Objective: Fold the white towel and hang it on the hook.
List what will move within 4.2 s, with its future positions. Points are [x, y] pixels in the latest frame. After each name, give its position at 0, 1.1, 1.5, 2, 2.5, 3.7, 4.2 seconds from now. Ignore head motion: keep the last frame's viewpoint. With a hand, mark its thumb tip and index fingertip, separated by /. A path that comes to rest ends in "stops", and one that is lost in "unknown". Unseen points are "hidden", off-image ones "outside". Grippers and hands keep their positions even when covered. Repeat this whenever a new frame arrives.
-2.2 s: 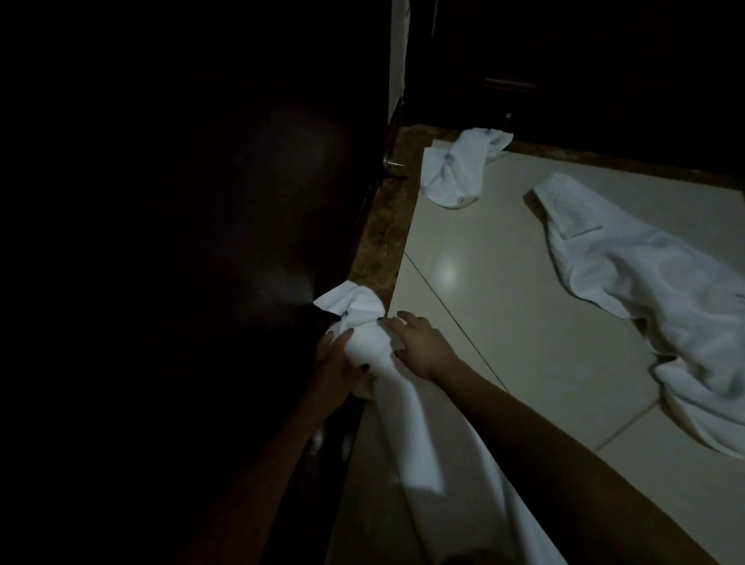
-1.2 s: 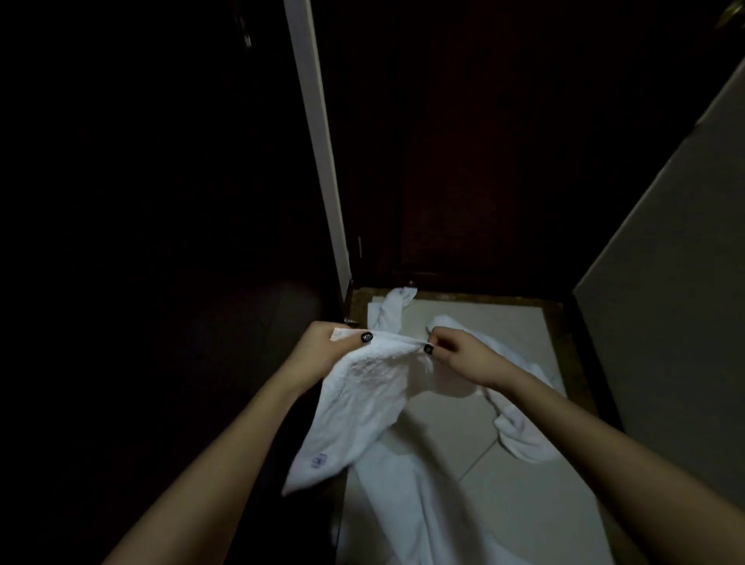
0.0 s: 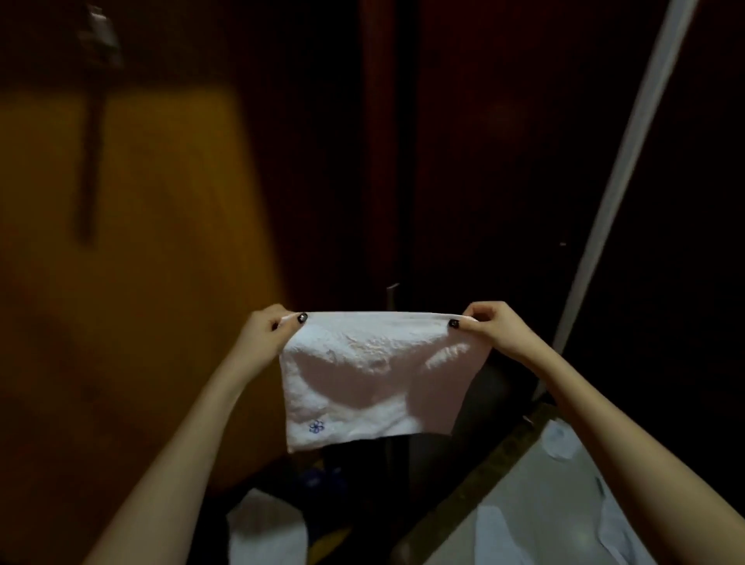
small white washcloth with blue flower logo: [378, 375] [199, 552] outside [195, 540] [139, 535] [214, 486] [215, 496]
left hand: [305, 315]/[299, 333] [123, 431]/[137, 416] [91, 451]/[110, 443] [107, 445]/[114, 423] [53, 432]/[60, 416] [158, 424]/[154, 396] [113, 390]/[174, 364]
right hand: [451, 322]/[461, 334] [151, 454]/[169, 458] [138, 448]/[163, 459] [128, 430]/[163, 436] [215, 442]/[235, 432] [238, 389]/[202, 385] [187, 387]/[193, 383]

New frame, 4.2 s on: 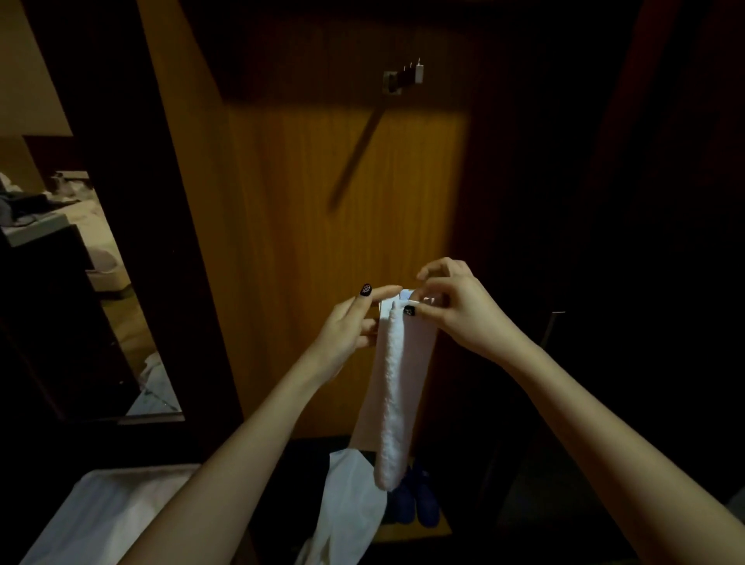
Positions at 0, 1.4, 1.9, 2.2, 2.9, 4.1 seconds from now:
small white washcloth with blue flower logo: [396, 384] [404, 347] [422, 347] [423, 346] [427, 337] [412, 259]
left hand: [375, 286]/[404, 287] [388, 366]/[377, 355] [396, 347]/[392, 379] [399, 360]/[407, 346] [409, 382]/[399, 373] [349, 280]/[362, 263]
right hand: [407, 304]/[409, 304] [435, 265]/[429, 277] [456, 257]/[442, 256] [468, 260]/[452, 254] [458, 249]/[443, 249] [505, 237]/[494, 221]

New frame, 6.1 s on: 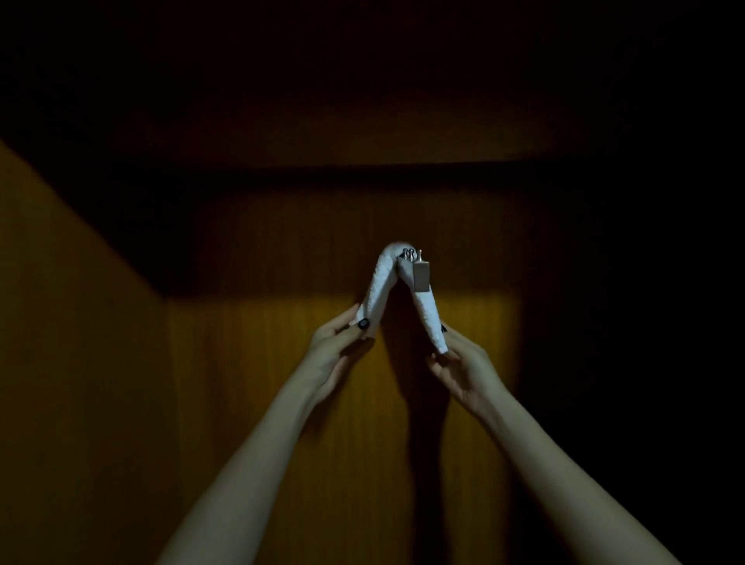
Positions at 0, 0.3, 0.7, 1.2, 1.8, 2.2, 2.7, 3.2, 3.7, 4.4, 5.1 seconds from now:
small white washcloth with blue flower logo: [393, 262] [394, 263] [395, 281] stops
left hand: [368, 328]/[362, 310] [372, 342]/[356, 314] [390, 481]/[375, 414] outside unknown
right hand: [433, 340]/[429, 325] [430, 346]/[426, 338] [464, 507]/[474, 464] unknown

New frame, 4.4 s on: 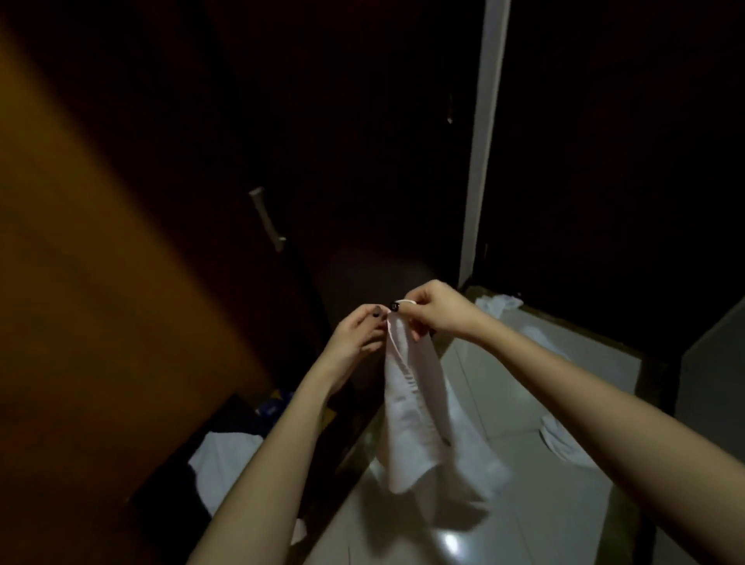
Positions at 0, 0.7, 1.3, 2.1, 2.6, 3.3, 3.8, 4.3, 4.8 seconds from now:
long white hand towel with blue flower logo: [425, 414] [313, 343] [357, 322] [326, 369] [344, 353] [376, 354] [289, 355] [305, 340] [340, 328]
left hand: [381, 309]/[394, 315] [289, 310]/[280, 288] [283, 283]/[291, 284] [270, 241]/[277, 241] [265, 267]/[226, 248] [282, 244]/[292, 250] [226, 234]/[236, 248] [165, 238]/[178, 252] [182, 250]/[193, 254]
right hand: [394, 302]/[405, 326] [293, 184]/[300, 208] [352, 182]/[367, 200] [311, 271]/[304, 265] [303, 253]/[304, 262] [357, 243]/[359, 238] [342, 250]/[334, 247] [323, 213]/[323, 212] [328, 173]/[342, 182]

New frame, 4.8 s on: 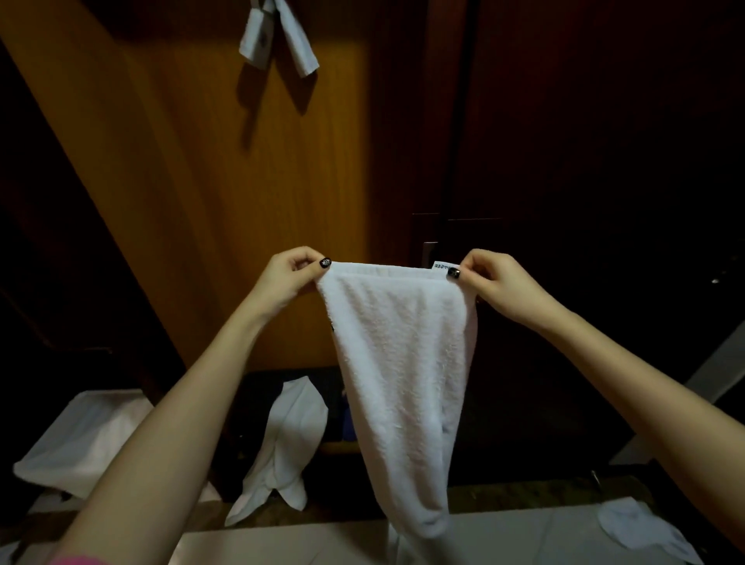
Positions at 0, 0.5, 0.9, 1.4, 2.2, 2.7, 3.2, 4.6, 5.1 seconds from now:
long white hand towel with blue flower logo: [402, 384] [378, 361] [394, 355] [388, 362] [396, 385] [404, 396] [398, 389] [381, 369] [390, 366]
left hand: [327, 262]/[328, 268] [332, 244]/[330, 249] [326, 242]/[321, 244] [329, 248]/[323, 246] [376, 277]/[375, 282] [408, 274]/[414, 271] [410, 268]/[404, 264] [368, 248]/[364, 230] [349, 218]/[350, 206]
right hand: [450, 271]/[458, 283] [459, 288]/[464, 289] [463, 249]/[467, 250] [465, 271]/[468, 264] [433, 300]/[432, 299] [429, 284]/[419, 277] [416, 273]/[423, 274] [426, 284]/[431, 274] [406, 240]/[434, 249]

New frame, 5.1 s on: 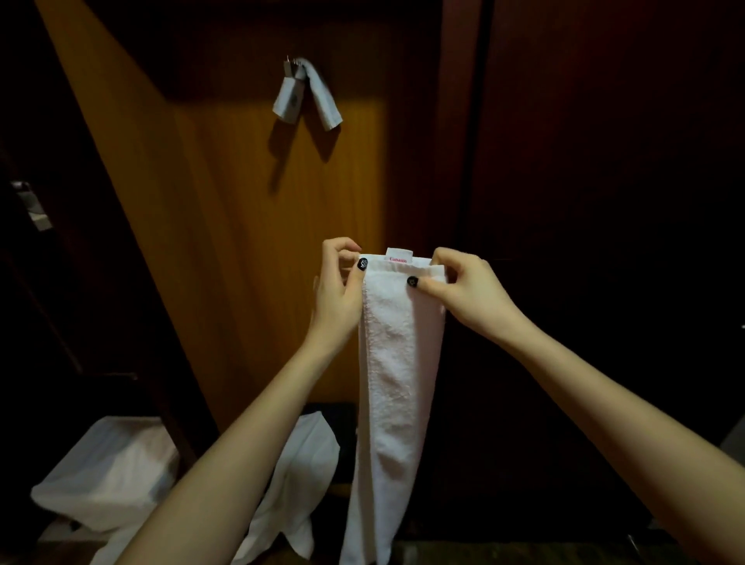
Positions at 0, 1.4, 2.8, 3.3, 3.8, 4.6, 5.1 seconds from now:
long white hand towel with blue flower logo: [396, 402] [437, 340] [430, 334] [427, 321] [405, 326] [397, 344] [379, 351]
left hand: [361, 259]/[362, 249] [414, 335]/[409, 329] [411, 305]/[409, 303] [411, 294]/[404, 245] [391, 255]/[391, 219] [372, 341]/[370, 331] [365, 363]/[351, 340]
right hand: [413, 281]/[439, 289] [448, 230]/[445, 224] [451, 206]/[447, 202] [454, 190]/[448, 191] [438, 206]/[418, 218] [413, 251]/[411, 247] [408, 244]/[402, 242]

